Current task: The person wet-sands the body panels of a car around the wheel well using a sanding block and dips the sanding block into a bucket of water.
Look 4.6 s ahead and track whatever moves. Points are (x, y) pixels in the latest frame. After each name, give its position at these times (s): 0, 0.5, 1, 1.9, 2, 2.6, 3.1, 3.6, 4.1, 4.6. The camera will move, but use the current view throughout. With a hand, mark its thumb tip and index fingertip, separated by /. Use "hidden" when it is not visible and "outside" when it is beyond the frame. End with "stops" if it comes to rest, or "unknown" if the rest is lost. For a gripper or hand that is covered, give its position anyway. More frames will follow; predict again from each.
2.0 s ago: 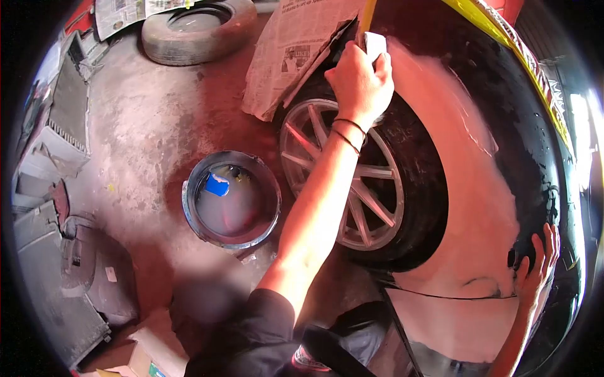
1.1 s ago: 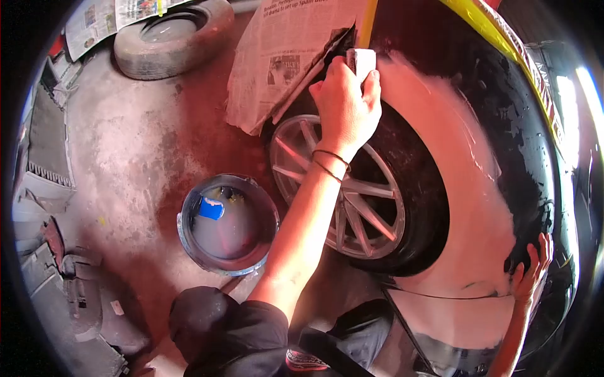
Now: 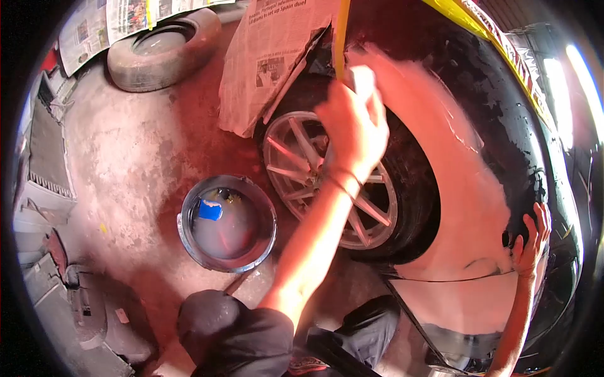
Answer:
sanding block wrapped in sandpaper: (361, 83) (437, 147) (421, 145) (441, 167) (412, 156) (188, 169) (253, 177) (267, 178) (308, 192) (324, 207)
red wet cloth: hidden hidden hidden hidden hidden hidden (508, 190) (423, 56) (500, 235) (440, 279)
left hand: (375, 89)/(360, 87) (431, 157)/(422, 141) (421, 163)/(413, 146) (443, 182)/(436, 165) (416, 174)/(400, 157) (169, 134)/(170, 128) (241, 147)/(240, 143) (259, 147)/(262, 151) (316, 165)/(308, 161) (329, 183)/(324, 179)
right hand: (523, 232)/(529, 215) (522, 233)/(528, 215) (525, 232)/(529, 215) (520, 229)/(528, 209) (475, 235)/(484, 219) (229, 243)/(235, 237) (543, 215)/(554, 202) (348, 60)/(353, 31) (453, 227)/(463, 209) (431, 279)/(431, 271)

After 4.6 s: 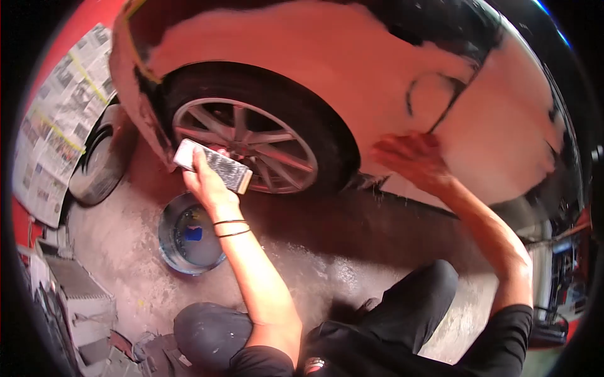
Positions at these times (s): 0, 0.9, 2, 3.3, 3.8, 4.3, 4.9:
sanding block wrapped in sandpaper: (214, 166) (190, 182) (296, 192) (334, 223) (276, 204) (315, 87) (339, 92)
red wet cloth: (404, 149) (149, 51) (211, 241) stops
left hand: (195, 147)/(200, 147) (169, 172)/(174, 170) (280, 163)/(286, 161) (326, 213)/(329, 214) (268, 195)/(257, 185) (329, 81)/(291, 74) (347, 90)/(331, 89)
right hand: (397, 156)/(380, 146) (153, 66)/(132, 73) (316, 182)/(300, 185) (339, 214)/(329, 219) (315, 228)/(309, 239) (470, 132)/(475, 122) (505, 93)/(513, 76)

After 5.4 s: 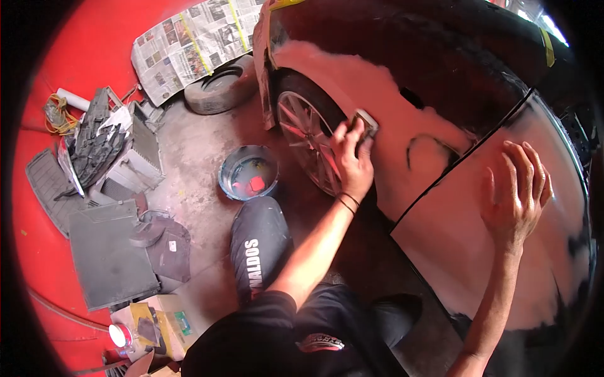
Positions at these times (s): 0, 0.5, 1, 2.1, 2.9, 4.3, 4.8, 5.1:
sanding block wrapped in sandpaper: (363, 129) (342, 107) (297, 69) (313, 80) (314, 58) (370, 131) (382, 211) (382, 212)
left hand: (368, 141)/(360, 121) (351, 118)/(336, 101) (303, 70)/(293, 70) (322, 86)/(307, 75) (322, 64)/(311, 61) (381, 137)/(363, 134) (384, 205)/(374, 202) (384, 207)/(378, 205)

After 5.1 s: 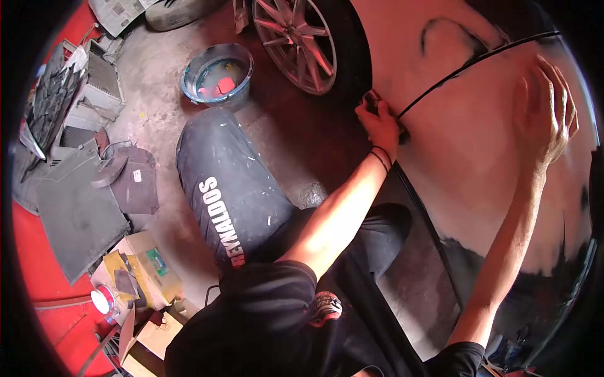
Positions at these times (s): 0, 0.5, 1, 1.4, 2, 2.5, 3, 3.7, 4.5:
sanding block wrapped in sandpaper: (379, 109) (380, 107) (374, 79) (366, 47) (389, 77) (373, 27) (364, 3) outside outside
left hand: (383, 103)/(373, 101) (382, 100)/(367, 98) (388, 77)/(367, 68) (376, 50)/(355, 33) (391, 86)/(382, 61) (388, 26)/(364, 12) (378, 11)/outside outside outside
right hand: (528, 77)/(533, 65) (529, 84)/(535, 69) (534, 82)/(540, 69) (535, 82)/(541, 68) (535, 87)/(542, 74) (536, 95)/(545, 77) (535, 99)/(546, 84) (535, 90)/(540, 77) (537, 82)/(544, 74)

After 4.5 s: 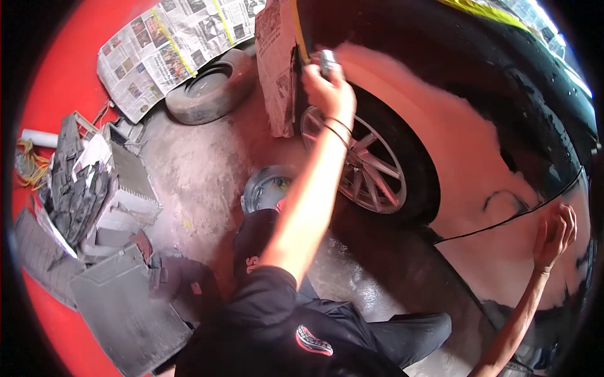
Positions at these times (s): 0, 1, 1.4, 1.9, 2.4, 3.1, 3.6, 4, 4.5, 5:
sanding block wrapped in sandpaper: (327, 66) (213, 168) (264, 147) (226, 169) (263, 194) (253, 182) (283, 174) (294, 184) (336, 198) (303, 180)
left hand: (335, 67)/(320, 68) (207, 157)/(207, 155) (263, 138)/(259, 136) (220, 155)/(224, 154) (258, 177)/(266, 177) (250, 166)/(255, 166) (284, 163)/(286, 165) (298, 168)/(303, 164) (344, 184)/(349, 178) (300, 163)/(312, 167)
right hand: (552, 217)/(559, 211) (280, 206)/(284, 216) (272, 144)/(280, 158) (283, 204)/(281, 208) (255, 173)/(248, 176) (284, 159)/(285, 167) (344, 65)/(327, 40) (332, 75)/(319, 48) (443, 243)/(442, 218) (343, 193)/(326, 190)

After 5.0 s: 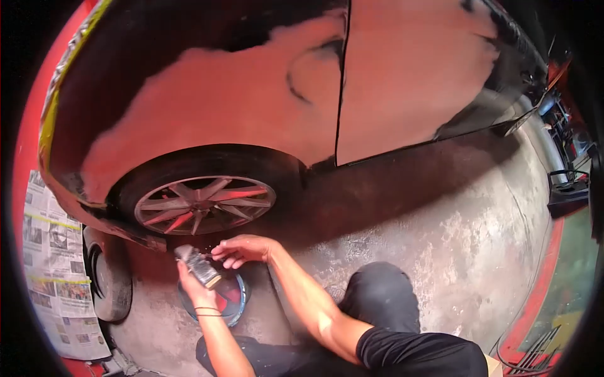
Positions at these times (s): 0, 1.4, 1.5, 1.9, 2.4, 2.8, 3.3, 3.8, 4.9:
sanding block wrapped in sandpaper: (198, 266) (192, 269) (197, 280) (229, 289) (204, 274) (217, 179) (174, 145) (212, 142) (107, 163)
left hand: (181, 260)/(191, 250) (170, 272)/(166, 261) (175, 278)/(170, 265) (207, 262)/(206, 250) (206, 261)/(212, 250) (203, 260)/(203, 247) (198, 258)/(196, 247) (197, 259)/(194, 248) (201, 263)/(198, 254)
right hand: (222, 242)/(214, 253) (192, 254)/(182, 271) (192, 269)/(189, 281) (223, 300)/(227, 291) (199, 279)/(212, 276) (208, 173)/(235, 164) (168, 154)/(174, 144) (196, 143)/(219, 133) (105, 182)/(110, 172)

